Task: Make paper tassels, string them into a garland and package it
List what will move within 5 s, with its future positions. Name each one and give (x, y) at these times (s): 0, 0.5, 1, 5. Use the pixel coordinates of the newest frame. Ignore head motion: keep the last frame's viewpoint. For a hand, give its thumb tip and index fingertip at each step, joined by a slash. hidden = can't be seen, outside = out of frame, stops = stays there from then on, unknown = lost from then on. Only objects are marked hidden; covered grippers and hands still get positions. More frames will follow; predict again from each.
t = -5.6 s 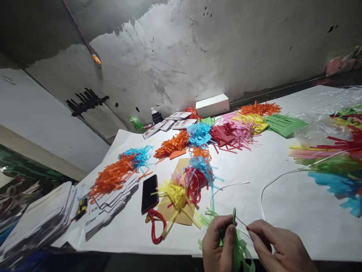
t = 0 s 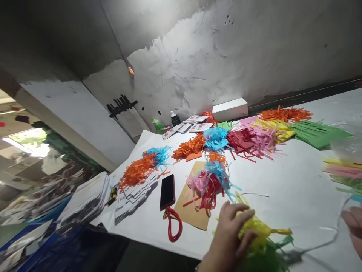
green paper tassel: (263, 257) (257, 261) (257, 261) hidden
yellow paper tassel: (253, 227) (250, 215) stops
pink paper tassel: (197, 184) (187, 187) (245, 238) hidden
red paper tassel: (210, 192) (210, 192) (210, 192) (228, 218)
left hand: (246, 223)/(248, 211) (185, 180)/(186, 182) (244, 233)/(242, 233) (223, 215)/(222, 217)

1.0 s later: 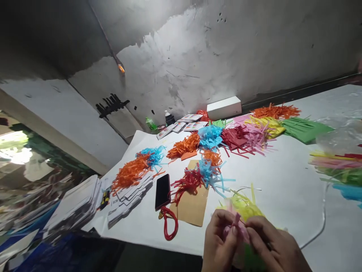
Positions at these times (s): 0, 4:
red paper tassel: (189, 182) (221, 213)
left hand: (237, 226)/(236, 226) (217, 211)/(217, 212)

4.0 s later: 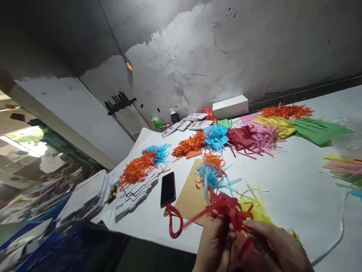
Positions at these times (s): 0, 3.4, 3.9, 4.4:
yellow paper tassel: (257, 212) (257, 212) (251, 189) (329, 148)
red paper tassel: (231, 215) (234, 240) (235, 211) (307, 172)
blue paper tassel: (212, 177) (212, 177) (212, 177) (201, 171)
left hand: (226, 212)/(225, 213) (262, 251)/(264, 248) (276, 213)/(272, 210) (238, 192)/(249, 190)

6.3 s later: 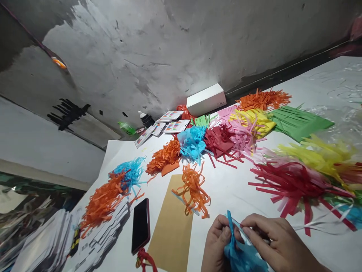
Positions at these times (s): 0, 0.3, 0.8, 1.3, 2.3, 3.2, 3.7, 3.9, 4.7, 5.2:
blue paper tassel: (242, 252) (240, 254) (238, 254) (238, 254) (256, 268) (256, 268) (256, 268) (256, 268) (256, 268) outside
orange paper tassel: (193, 189) (193, 189) (193, 189) (193, 189) (193, 189) (232, 267) (236, 266) (235, 268) (233, 260) outside
white ribbon: (320, 225) (315, 224) (313, 226) (313, 226) hidden (328, 248) (324, 241) (323, 241) (327, 242) (329, 243)
metal needle: (237, 222) (236, 224) (234, 225) (234, 227) hidden (234, 234) (236, 230) (236, 230) (235, 230) (220, 219)
left hand: (229, 228)/(231, 230) (229, 229)/(231, 231) (229, 225)/(228, 231) (230, 228)/(227, 232) (213, 204)/(224, 198) (228, 234)/(229, 232) (228, 232)/(230, 228) (229, 232)/(230, 229) (242, 244)/(249, 246) (250, 257)/(253, 240)
right hand: (242, 230)/(240, 241) (242, 233)/(239, 242) (245, 237)/(242, 249) (241, 237)/(242, 252) unknown

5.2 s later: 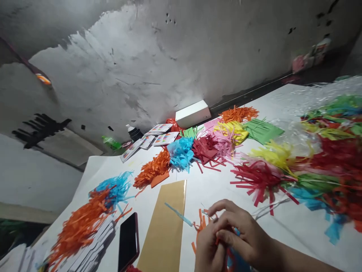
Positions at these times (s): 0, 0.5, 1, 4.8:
yellow paper tassel: (274, 156) (287, 155) outside hidden
red paper tassel: (257, 178) (260, 183) (306, 153) hidden
blue paper tassel: (239, 257) (311, 218) (323, 199) hidden
orange paper tassel: (212, 238) (283, 204) (310, 175) hidden
white ribbon: (271, 207) (267, 202) (263, 198) (283, 196)
metal needle: (205, 210) (198, 204) (189, 197) hidden
multicolored tassel garland: (328, 181) (348, 194) outside (287, 207)
right hand: (221, 235)/(214, 229) (262, 176)/(263, 173) (220, 264)/(198, 206) (314, 201)/(301, 194)

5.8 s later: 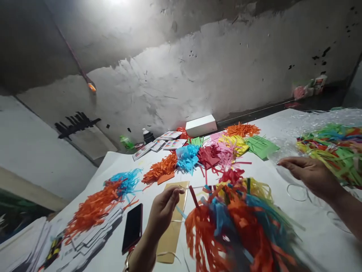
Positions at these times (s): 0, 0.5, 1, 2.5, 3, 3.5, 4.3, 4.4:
white ribbon: (201, 187) (247, 172) (243, 186) (265, 209) (251, 213) (288, 232) (306, 223) (304, 220)
multicolored tassel garland: (238, 227) (227, 210) (224, 194) (219, 214) (186, 240) (191, 231) (200, 215) (200, 215)
left hand: (179, 192)/(183, 196) (176, 192)/(180, 197) (204, 192)/(207, 200) (220, 194)/(223, 200) (174, 197)/(178, 203) (182, 193)/(184, 197) (270, 237)/(278, 235) (270, 235)/(277, 241)
right hand: (285, 161)/(281, 162) (291, 165)/(286, 168) (247, 183)/(250, 192) unknown

